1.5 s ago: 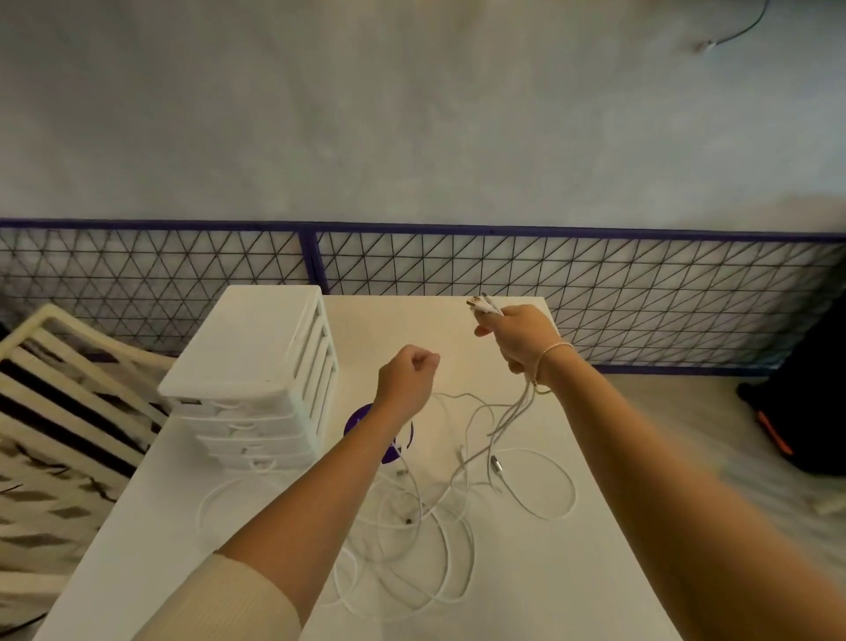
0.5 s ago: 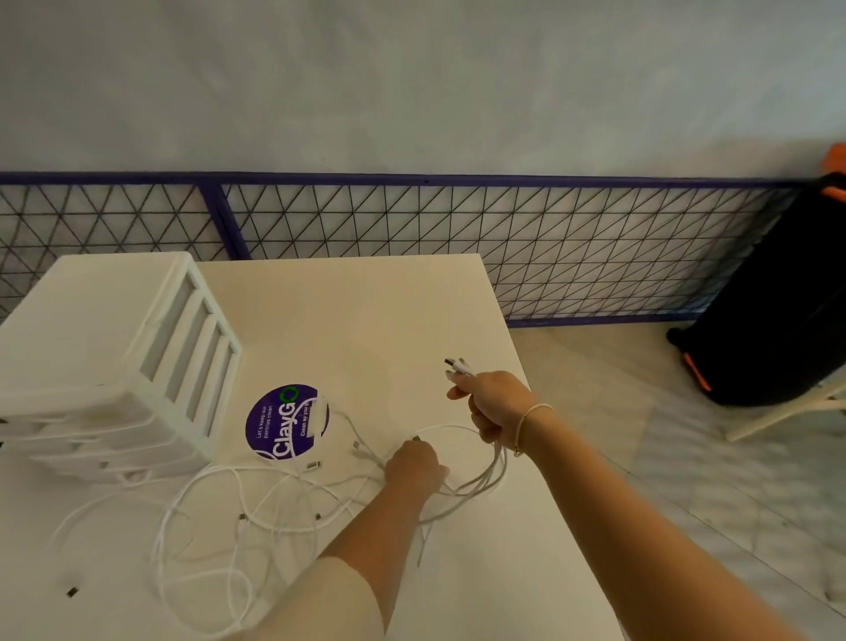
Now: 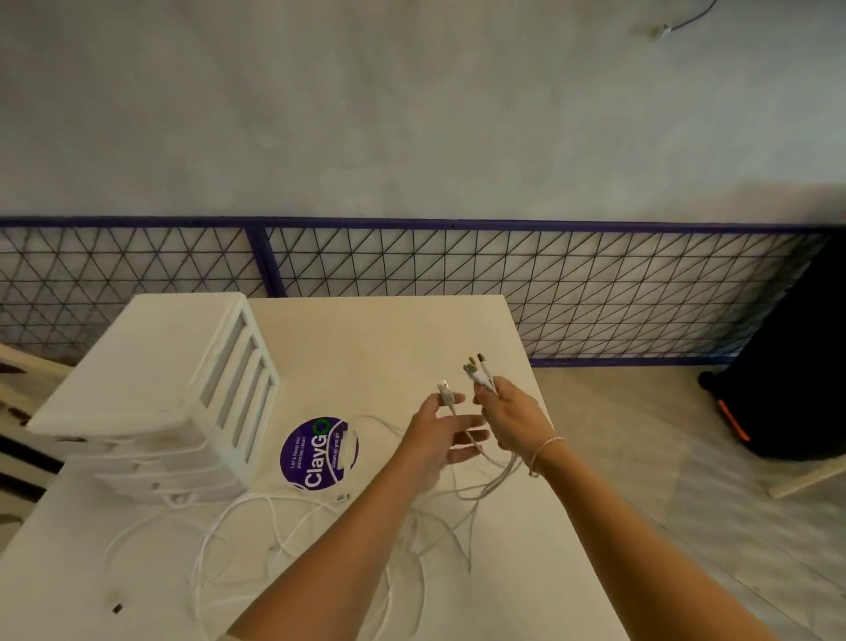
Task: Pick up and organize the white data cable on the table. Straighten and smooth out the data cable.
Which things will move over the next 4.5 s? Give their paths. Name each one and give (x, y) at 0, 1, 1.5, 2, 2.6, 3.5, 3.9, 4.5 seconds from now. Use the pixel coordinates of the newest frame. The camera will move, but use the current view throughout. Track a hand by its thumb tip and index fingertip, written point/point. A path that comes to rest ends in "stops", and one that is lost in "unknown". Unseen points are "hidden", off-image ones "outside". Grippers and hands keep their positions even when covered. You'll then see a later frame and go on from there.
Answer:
bunch of white data cables: (482, 482) (331, 411) (296, 299) (319, 280) (291, 367) (121, 219) (3, 197) (79, 261)
left hand: (471, 417)/(470, 402) (151, 220)/(182, 242) outside outside (248, 208)/(217, 263) outside outside outside
right hand: (476, 380)/(472, 398) (294, 360)/(292, 355) (369, 312)/(392, 310) (394, 272)/(416, 286) (258, 234)/(271, 232) (406, 329)/(393, 363) (509, 415)/(516, 423) (307, 142)/(289, 160)

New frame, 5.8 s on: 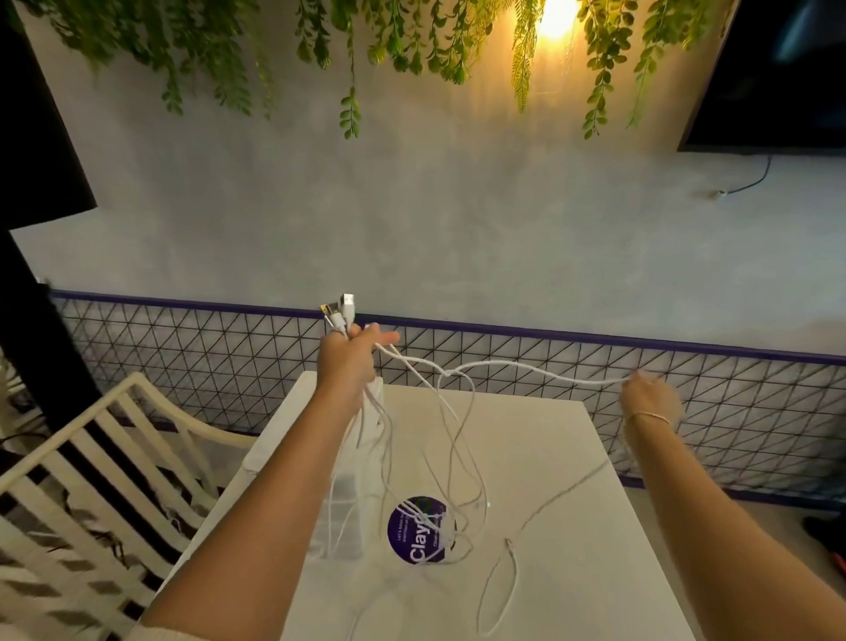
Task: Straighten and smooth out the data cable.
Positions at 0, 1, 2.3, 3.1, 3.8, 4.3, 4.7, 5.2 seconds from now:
bunch of white data cables: (430, 377) (403, 414) (394, 404) (363, 441) (382, 451) (433, 489) (458, 494) (442, 474)
left hand: (376, 326)/(366, 332) (397, 282)/(389, 300) (379, 321)/(379, 321) (406, 324)/(394, 340) (428, 318)/(417, 355) (487, 405)/(466, 408) (499, 402)/(457, 396) (455, 402)/(440, 396)
right hand: (636, 381)/(626, 392) (439, 496)/(439, 486) (518, 480)/(521, 486) (605, 435)/(619, 456) (577, 344)/(576, 356) (517, 338)/(508, 358) (504, 337)/(491, 356) (567, 341)/(548, 359)

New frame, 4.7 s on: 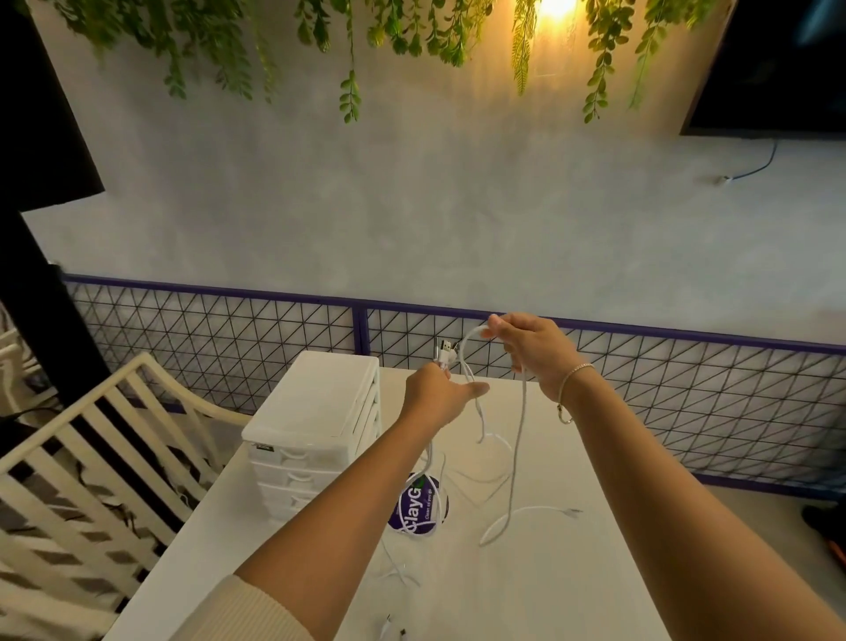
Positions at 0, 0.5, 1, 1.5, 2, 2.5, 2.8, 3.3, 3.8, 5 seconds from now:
bunch of white data cables: (443, 463) (428, 445) (373, 447) (391, 420) (405, 420) (391, 424) (400, 425) (445, 460) (466, 434) (275, 537)
left hand: (485, 377)/(446, 372) (442, 377)/(428, 371) (370, 362)/(366, 366) (408, 318)/(389, 323) (457, 329)/(422, 328) (417, 286)/(411, 316) (421, 283)/(417, 320) (418, 307)/(416, 349) (310, 314)/(317, 354) (234, 459)/(262, 470)
right hand: (489, 314)/(476, 332) (552, 319)/(534, 337) (645, 397)/(638, 408) (555, 447)/(560, 456) (433, 358)/(436, 340) (559, 374)/(548, 376) (558, 408)/(555, 403) (413, 416)/(417, 404) (501, 460)/(497, 453) (278, 541)/(276, 560)

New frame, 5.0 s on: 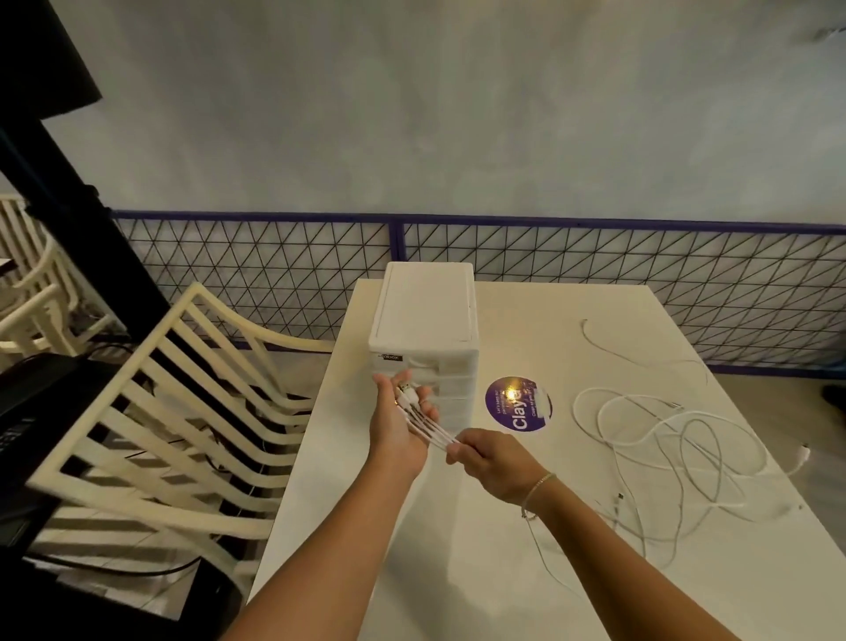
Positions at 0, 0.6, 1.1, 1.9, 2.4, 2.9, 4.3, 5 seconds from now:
bunch of white data cables: (443, 436) (439, 458) (562, 518) (544, 460) (489, 473) (452, 468) (455, 449) (454, 464)
left hand: (383, 368)/(415, 376) (378, 385)/(394, 406) (475, 415)/(474, 461) (425, 417)/(415, 435) (437, 434)/(426, 453) (431, 439)/(439, 425) (417, 420)/(422, 436) (413, 417)/(413, 444)
right hand: (447, 439)/(444, 457) (443, 454)/(450, 483) (459, 445)/(460, 464) (649, 456)/(642, 474) (483, 434)/(480, 437) (460, 452)/(460, 463) (475, 447)/(472, 454) (473, 455)/(467, 456)

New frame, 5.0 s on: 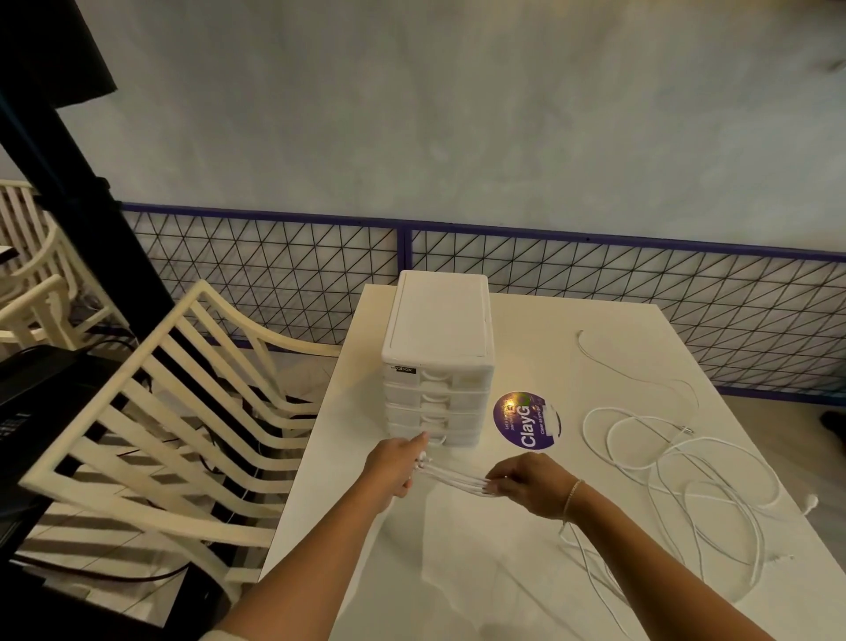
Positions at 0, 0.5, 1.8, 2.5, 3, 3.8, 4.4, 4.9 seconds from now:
bunch of white data cables: (465, 482) (475, 474) (550, 474) (542, 516) (498, 482) (489, 479) (491, 482) (509, 496)
left hand: (424, 431)/(424, 460) (406, 414)/(404, 441) (471, 451)/(471, 464) (480, 466)/(477, 474) (480, 474)/(472, 496) (470, 469)/(451, 479) (461, 447)/(435, 470) (463, 451)/(443, 477)
right hand: (486, 475)/(479, 475) (500, 476)/(495, 493) (609, 487)/(608, 495) (487, 456)/(484, 493) (511, 464)/(508, 482) (504, 462)/(515, 497) (511, 467)/(516, 492) (530, 496)/(525, 501)

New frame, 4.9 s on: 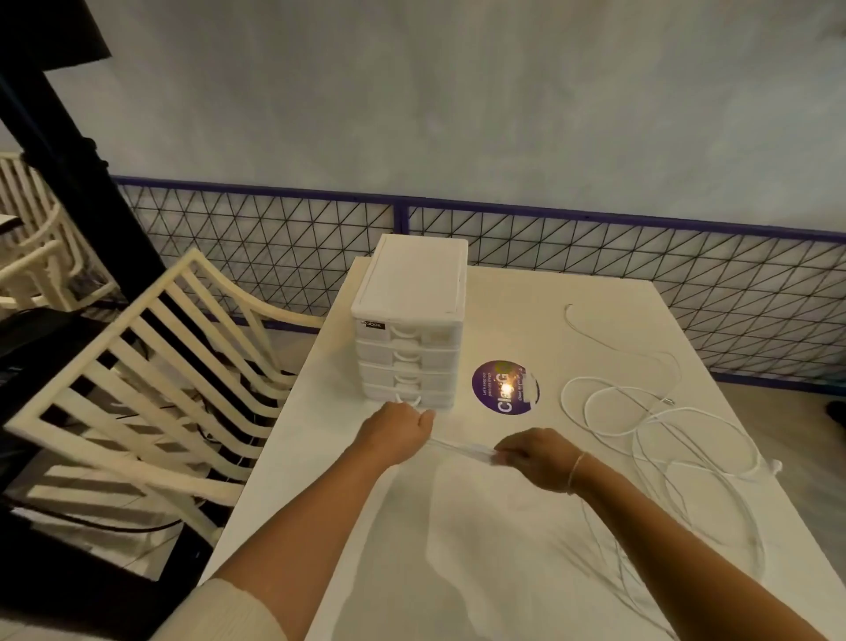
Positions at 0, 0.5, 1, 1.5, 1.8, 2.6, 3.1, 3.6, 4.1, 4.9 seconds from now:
bunch of white data cables: (473, 451) (458, 461) (441, 483) (446, 494) (441, 494) (535, 499) (474, 494) (475, 493) (475, 497) (546, 521)
left hand: (429, 405)/(411, 432) (413, 423)/(397, 446) (408, 422)/(396, 441) (404, 458)/(390, 476) (404, 456)/(401, 451) (463, 473)/(452, 472) (461, 474)/(450, 471) (464, 474)/(450, 470) (444, 469)/(425, 473) (451, 477)/(454, 481)
right hand: (493, 450)/(490, 457) (478, 442)/(492, 465) (454, 466)/(473, 485) (466, 474)/(481, 486) (464, 477)/(473, 485) (590, 477)/(603, 494) (478, 482)/(489, 499) (485, 485)/(485, 474) (497, 497)/(494, 486) (470, 483)/(474, 478)

